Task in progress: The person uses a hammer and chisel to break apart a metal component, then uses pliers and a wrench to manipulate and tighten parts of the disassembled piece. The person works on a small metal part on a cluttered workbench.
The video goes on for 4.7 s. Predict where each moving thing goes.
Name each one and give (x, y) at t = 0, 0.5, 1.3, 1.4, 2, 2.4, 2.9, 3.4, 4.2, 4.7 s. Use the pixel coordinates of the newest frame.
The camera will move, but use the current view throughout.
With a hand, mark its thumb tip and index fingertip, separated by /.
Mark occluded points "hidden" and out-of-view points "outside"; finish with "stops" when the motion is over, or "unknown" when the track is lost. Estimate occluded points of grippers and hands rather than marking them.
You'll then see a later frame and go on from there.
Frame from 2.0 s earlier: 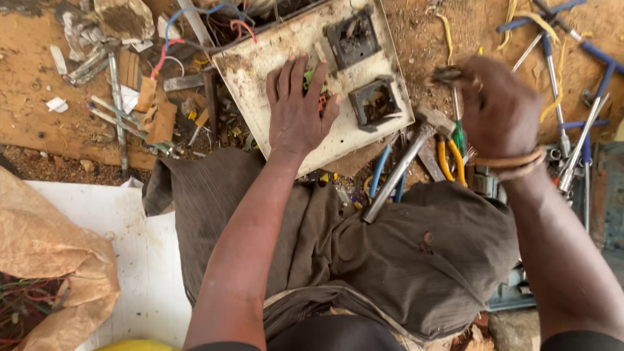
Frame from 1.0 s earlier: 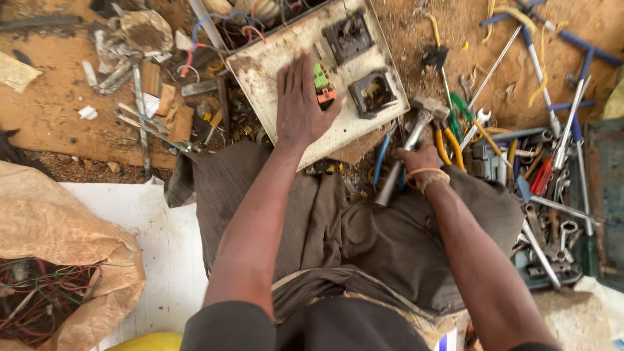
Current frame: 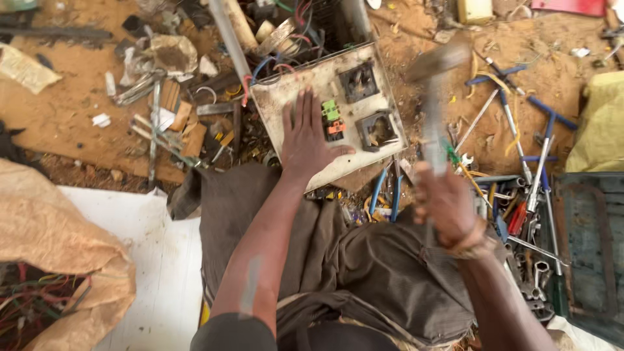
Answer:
steel-handled hammer: (434, 127) (391, 135) (563, 88) (598, 86) (526, 124) (521, 87) (465, 77) (451, 84) (456, 102) (417, 121)
left hand: (356, 151)/(315, 93) (353, 149)/(314, 94) (352, 150)/(312, 95) (352, 149)/(313, 96) (354, 145)/(315, 92) (350, 141)/(314, 94) (352, 139)/(316, 92) (353, 137)/(316, 91) (346, 136)/(309, 92) (336, 177)/(322, 133)
right hand: (438, 164)/(418, 174) (404, 157)/(399, 161) (515, 130)/(500, 136) (545, 96)/(522, 108) (445, 149)/(424, 158) (483, 145)/(451, 161) (450, 139)/(436, 153) (439, 140)/(427, 154) (439, 139)/(436, 153) (407, 142)/(417, 134)

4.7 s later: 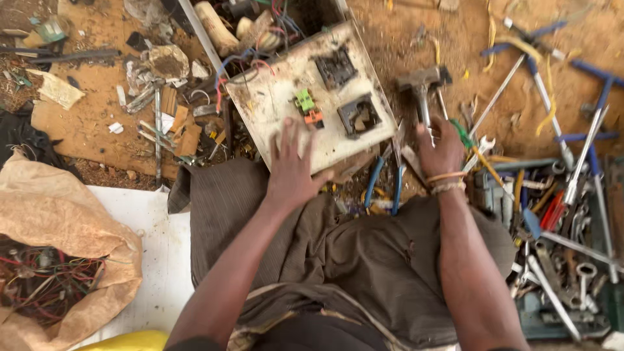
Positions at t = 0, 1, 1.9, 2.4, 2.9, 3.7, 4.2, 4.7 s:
steel-handled hammer: (423, 105) (405, 104) stops
white metal control box with hinged door: (294, 68) (267, 48) (270, 56) (271, 57) (269, 57) hidden hidden (283, 43)
black square meter housing: (335, 68) (335, 68) (335, 68) (335, 68) (335, 68) (334, 35) (355, 48) (375, 82)
left hand: (329, 172)/(309, 127) (204, 3)/(203, 12) (203, 19)/(203, 32) (197, 23)/(199, 35) (196, 24)/(199, 36) unknown
right hand: (416, 130)/(429, 119) (375, 137)/(391, 107) (393, 89)/(390, 83) (371, 104)/(378, 73) (362, 128)/(371, 89) (346, 34)/(353, 27) (377, 49)/(374, 49) (405, 91)/(400, 89)

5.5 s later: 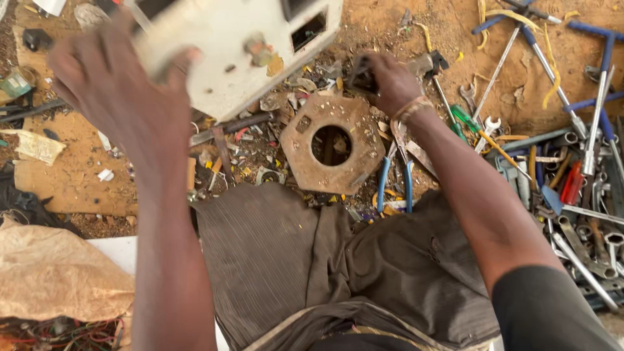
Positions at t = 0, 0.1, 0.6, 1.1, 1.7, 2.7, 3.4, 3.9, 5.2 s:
white metal control box with hinged door: (239, 49) (225, 45) (239, 84) stops
black square meter housing: (363, 75) (385, 71) (406, 153) (368, 170) (362, 177) (318, 159) (336, 158) (338, 170) (337, 169)
green-handled screwdriver with yellow shaft: (486, 137) (486, 137) (486, 137) (486, 137) (486, 137) (517, 109) (476, 161) (411, 209) (395, 201)
small round metal mechanism: hidden hidden hidden hidden hidden (324, 162) (337, 165) (340, 176) (335, 174)
left hand: (193, 69)/(127, 27) (167, 42)/outside (412, 178)/(384, 140) (354, 189)/(353, 146) (360, 186)/(346, 151) (307, 153)/(301, 142) (329, 149)/(331, 131) (333, 162)/(332, 139) (322, 155)/(336, 146)
right hand: (373, 97)/(369, 59) (379, 89)/(381, 60) (444, 149)/(414, 135) (369, 203)/(412, 146) (355, 206)/(368, 163) (513, 97)/(512, 89) (460, 174)/(475, 155) (432, 224)/(424, 207) (406, 213)/(406, 196)

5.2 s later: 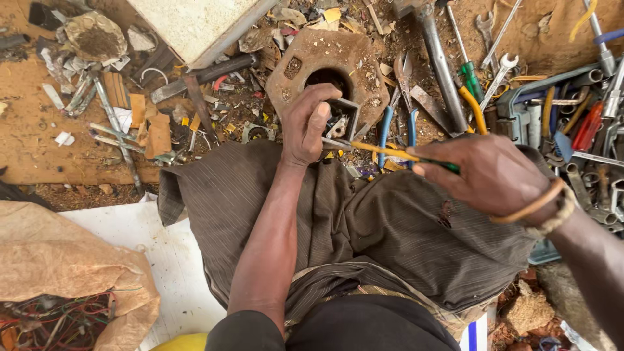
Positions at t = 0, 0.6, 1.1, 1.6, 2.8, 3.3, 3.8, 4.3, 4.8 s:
black square meter housing: (338, 122) (334, 118) (333, 119) (329, 117) (362, 140) (359, 157) outside hidden hidden
green-handled screwdriver with yellow shaft: (405, 155) (371, 171) (390, 159) (368, 169) (465, 88) stops
small round metal mechanism: (336, 127) (332, 125) (331, 126) (339, 117) hidden (449, 68) (419, 82) (493, 64) (419, 46)
left hand: (322, 105)/(336, 94) (312, 103)/(327, 88) (313, 102)/(328, 91) (302, 100)/(322, 94) (374, 148)/(348, 89) (337, 161)/(321, 93) outside (166, 342)/(157, 338) (298, 323)/(286, 296)
right hand: (417, 168)/(416, 150) (379, 193)/(379, 176) (419, 186)/(417, 167) (376, 188)/(380, 171) (373, 153)/(382, 138) (455, 76)/(457, 66) (424, 90)/(430, 80) (499, 44)/(500, 39) (443, 54)/(442, 31)

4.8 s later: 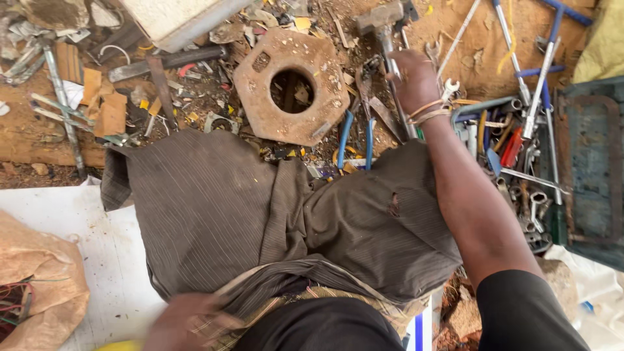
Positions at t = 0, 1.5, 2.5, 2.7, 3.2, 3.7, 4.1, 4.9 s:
blue-handled pliers: (361, 117) (361, 117) (361, 117) (361, 117) (361, 117) (361, 117) (357, 115) (331, 180)
small round metal mechanism: (375, 66) (332, 162) (354, 167) (359, 163) (340, 166) (310, 169) (290, 116) (282, 113)
left hand: (242, 326)/(232, 298) (321, 156)/(321, 134) (310, 182)/(310, 153) (305, 172)/(313, 161) (330, 187)/(327, 148) (297, 153)/(304, 160) (277, 114)/(281, 104) (272, 104)/(268, 96)
right hand: (395, 76)/(394, 56) (336, 181)/(347, 149) (356, 177)/(360, 150) (369, 163)/(361, 142) (342, 177)/(349, 151) (310, 185)/(327, 152) (342, 136)/(376, 107) (350, 210)/(330, 168)

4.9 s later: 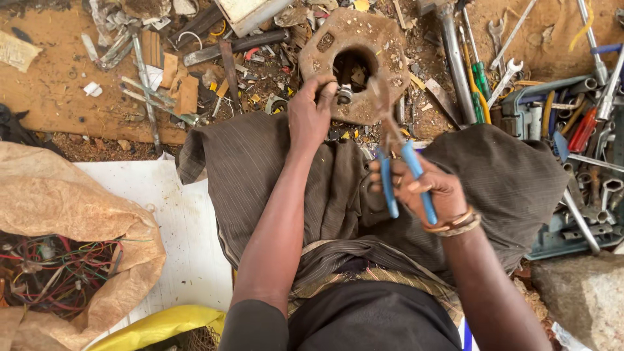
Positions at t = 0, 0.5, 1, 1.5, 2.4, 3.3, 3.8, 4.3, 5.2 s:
steel-handled hammer: (452, 51) (452, 51) (450, 29) (460, 18) (334, 104) (369, 91) (364, 96) (335, 106) (363, 101)
blue-handled pliers: (398, 156) (425, 82) (418, 101) stops
small round metal mechanism: (343, 94) (318, 77) (315, 72) (318, 68) (319, 80) (331, 88) (318, 78) (321, 90) (317, 74)
left hand: (334, 85)/(330, 77) (308, 75)/(308, 70) (301, 84)/(299, 72) (303, 81)/(301, 71) (313, 96)/(310, 79) (322, 100)/(314, 76) (313, 80)/(311, 68) (307, 95)/(308, 84) (311, 89)/(309, 78)
right hand: (415, 186)/(391, 147) (423, 106)/(445, 70) (442, 66)/(460, 51) (461, 51)/(452, 52) (358, 122)/(364, 111) (399, 137)/(394, 122) (383, 137)/(386, 143) (349, 129)/(359, 135) (385, 138)/(396, 139)

